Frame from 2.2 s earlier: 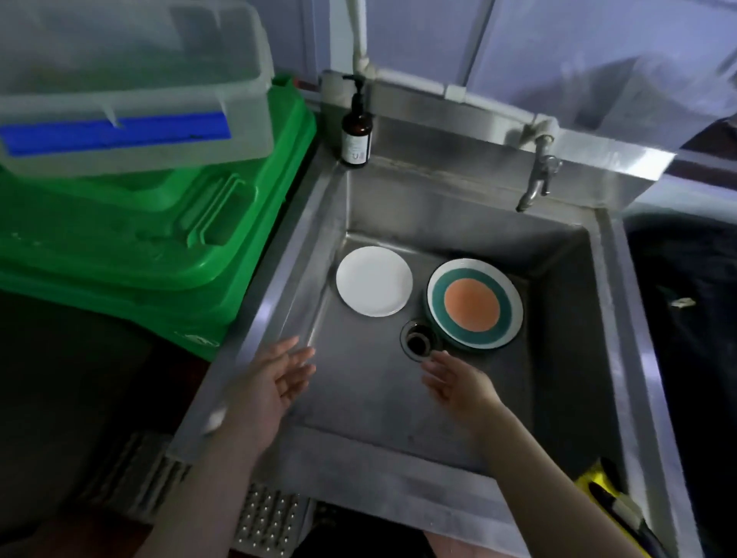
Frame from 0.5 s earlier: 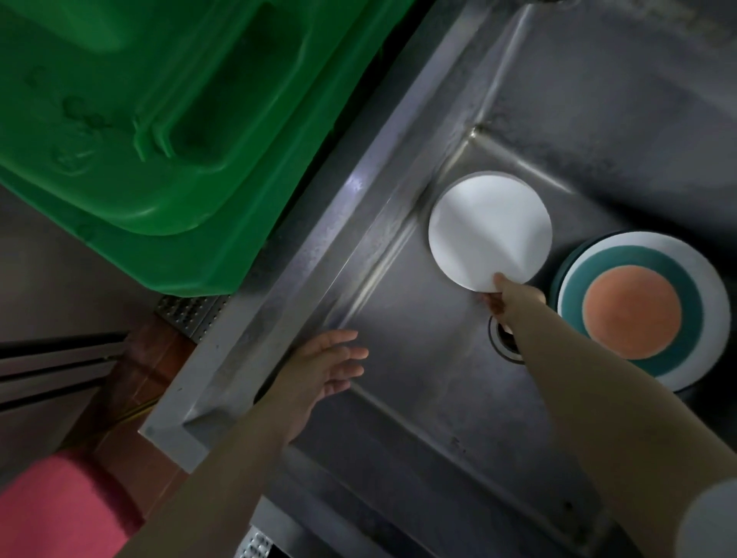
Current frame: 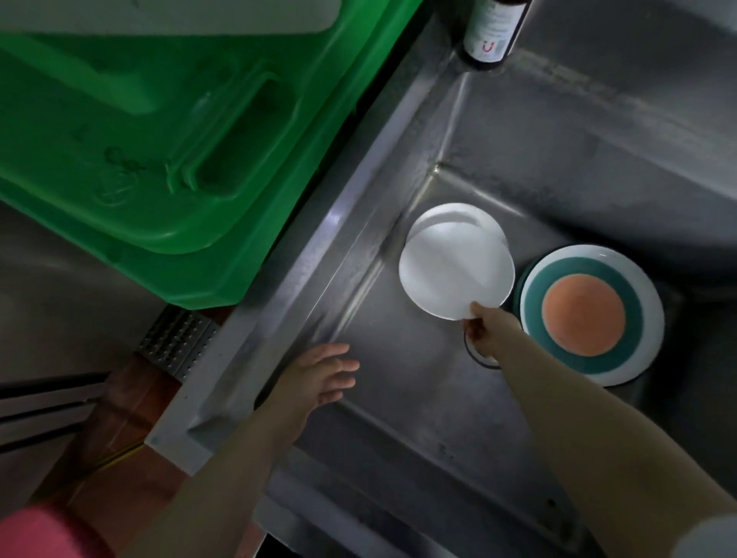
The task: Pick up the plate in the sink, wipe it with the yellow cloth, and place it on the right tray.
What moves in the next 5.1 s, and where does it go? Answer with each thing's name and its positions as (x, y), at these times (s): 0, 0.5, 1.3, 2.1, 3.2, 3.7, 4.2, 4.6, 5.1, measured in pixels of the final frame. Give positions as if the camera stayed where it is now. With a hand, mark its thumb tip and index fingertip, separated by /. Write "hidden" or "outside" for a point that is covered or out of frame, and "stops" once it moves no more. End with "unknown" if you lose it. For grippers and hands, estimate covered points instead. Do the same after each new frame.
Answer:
white plate: (456, 270) (470, 274) hidden hidden outside outside outside hidden hidden
left hand: (338, 363)/(348, 348) (354, 338)/(352, 313) unknown
right hand: (467, 304)/(469, 302) (501, 343)/(503, 345) unknown

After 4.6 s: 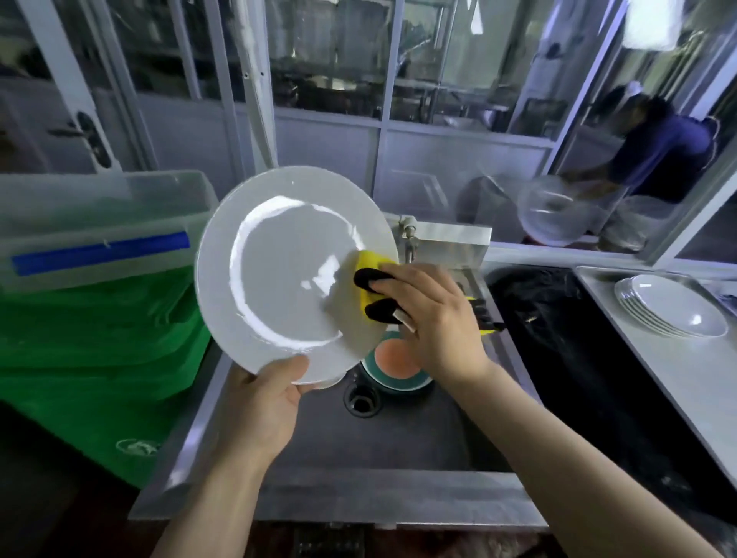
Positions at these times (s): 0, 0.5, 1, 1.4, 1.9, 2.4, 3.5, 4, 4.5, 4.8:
white plate: (297, 275) (298, 287) (316, 288) (317, 279) (352, 281) (341, 279) (330, 142) (334, 82) (284, 22) (265, 51)
yellow cloth with black trim: (386, 293) (369, 280) (383, 260) (344, 290) (301, 241) (364, 242) (340, 141) (351, 37) (251, 91) (293, 131)
left hand: (306, 359)/(303, 305) (307, 370)/(305, 316) (322, 366)/(328, 324) (326, 353)/(324, 307) (351, 359)/(352, 315) (347, 351)/(350, 304) (328, 229)/(332, 190) (331, 182)/(342, 143) (321, 162)/(306, 114) (194, 101)/(263, 115)
right hand: (395, 293)/(379, 279) (393, 286)/(381, 254) (392, 259)/(384, 225) (341, 298)/(332, 259) (309, 249)/(293, 202) (359, 213)/(356, 177) (337, 130)/(336, 70) (352, 8)/outside (269, 143)/(227, 86) (310, 162)/(272, 145)

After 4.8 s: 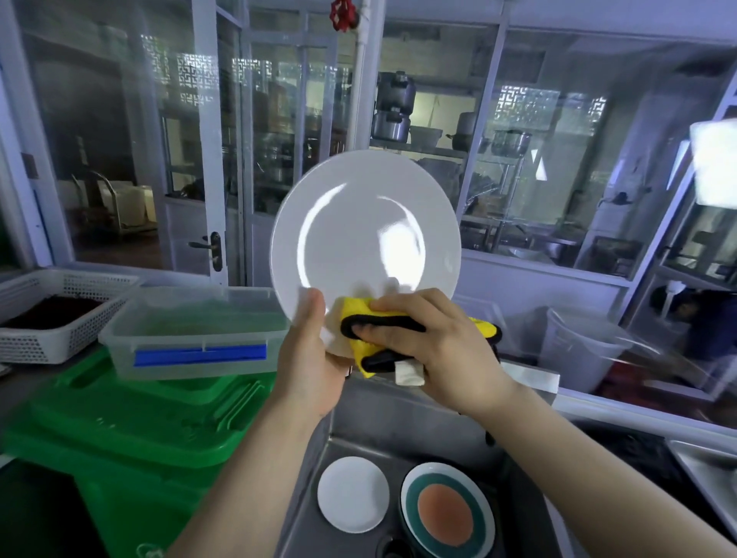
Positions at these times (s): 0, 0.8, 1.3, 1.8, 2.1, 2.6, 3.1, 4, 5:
white plate: (365, 251) (443, 310) (423, 320) (390, 310) (380, 290) (363, 284) (397, 309) (402, 305) (323, 309)
yellow cloth with black trim: (380, 336) (452, 358) (462, 396) (462, 387) (481, 326) (418, 371) (452, 341) (365, 335) (379, 415)
left hand: (309, 287)/(353, 287) (415, 346)/(433, 324) (350, 342)/(394, 291) (339, 305)/(352, 297) (349, 309)/(355, 287) (362, 311)/(358, 294) (392, 341)/(399, 321) (375, 370)/(389, 371) (296, 328)/(305, 307)
right hand: (386, 338)/(358, 321) (469, 305)/(469, 309) (476, 311)/(453, 305) (480, 304)/(455, 308) (477, 295)/(484, 272) (406, 345)/(408, 307) (455, 298)/(454, 264) (360, 338)/(343, 307) (367, 386)/(340, 360)

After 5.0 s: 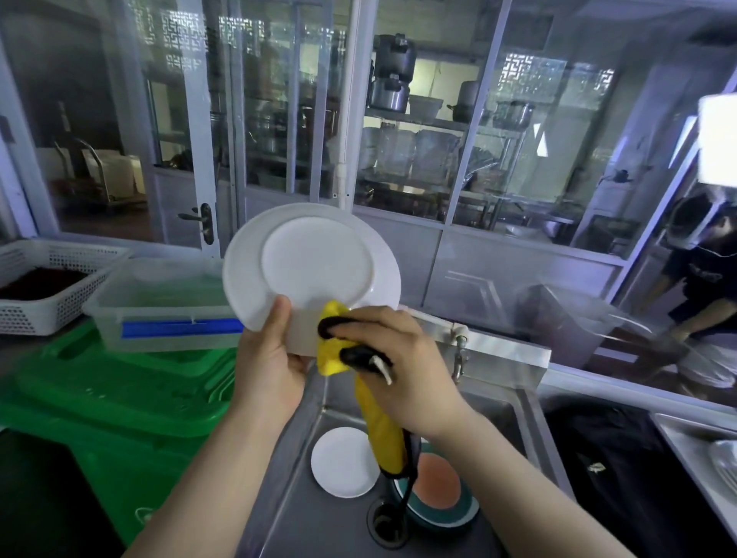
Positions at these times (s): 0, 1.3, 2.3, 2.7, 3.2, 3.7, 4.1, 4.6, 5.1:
white plate: (312, 278) (361, 333) (343, 292) (367, 317) (370, 330) (360, 360) (386, 346) (398, 357) (379, 351)
yellow cloth with black trim: (368, 385) (466, 355) (423, 369) (411, 379) (387, 408) (413, 365) (409, 405) (419, 439) (445, 447)
left hand: (284, 297)/(294, 276) (296, 302)/(316, 298) (323, 304)/(330, 299) (357, 344)/(364, 347) (367, 354)/(373, 356) (342, 365)/(350, 369) (385, 386)/(370, 401) (400, 417)/(420, 357) (345, 392)/(357, 361)
right hand: (356, 357)/(328, 330) (456, 293)/(453, 295) (417, 334)/(410, 297) (405, 315)/(411, 316) (377, 356)/(367, 318) (418, 371)/(398, 348) (426, 340)/(421, 341) (434, 372)/(436, 362) (433, 369)/(445, 362)

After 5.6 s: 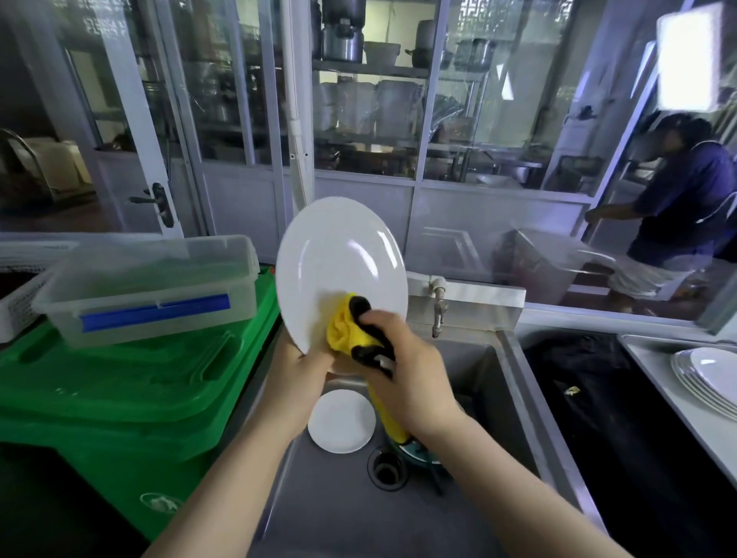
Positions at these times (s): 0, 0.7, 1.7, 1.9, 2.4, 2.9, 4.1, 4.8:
white plate: (342, 282) (362, 317) (330, 335) (349, 358) (408, 421) (463, 456) (681, 512) outside
yellow cloth with black trim: (366, 351) (367, 295) (374, 377) (430, 387) (549, 532) outside stops
left hand: (343, 348)/(352, 310) (353, 382)/(374, 348) (306, 361)/(323, 340) (329, 377)/(331, 353) (394, 430)/(384, 407) (443, 458)/(447, 444) (611, 454)/(614, 453) (644, 449)/(650, 449)
right hand: (359, 363)/(351, 314) (353, 298)/(356, 247) (402, 389)/(354, 375) (450, 412)/(420, 379) outside/(533, 515) (574, 553)/(565, 528) outside outside

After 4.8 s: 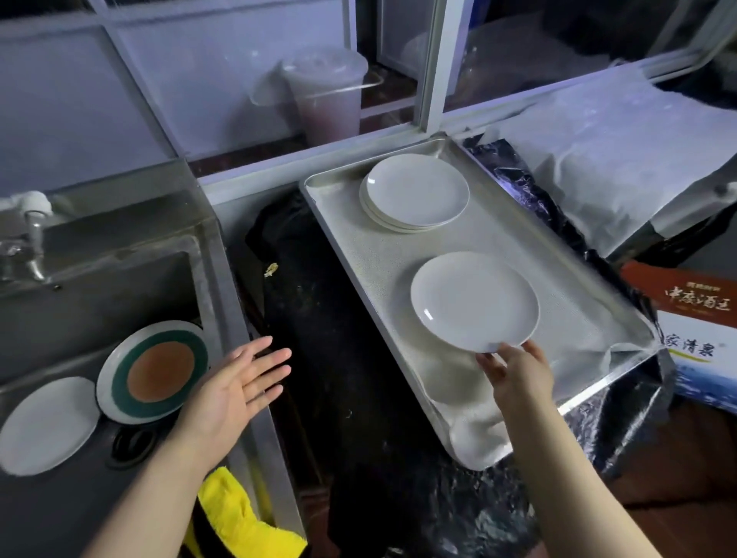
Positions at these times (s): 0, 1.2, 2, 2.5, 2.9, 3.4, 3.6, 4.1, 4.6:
white plate: (474, 301) (434, 187) (424, 189) (417, 187) (417, 187) (417, 187) (417, 187) hidden hidden
left hand: (250, 350)/(272, 338) (238, 318)/(256, 308) (258, 302)/(274, 292) (251, 304)/(266, 294) (189, 326)/(208, 312) outside outside outside outside
right hand: (491, 347)/(512, 331) (456, 224)/(462, 206) (437, 209)/(453, 210) (436, 216)/(436, 236) (357, 266)/(343, 269) (150, 379)/(141, 382) (97, 419)/(95, 418) (78, 451)/(77, 448) (76, 464)/(73, 455)

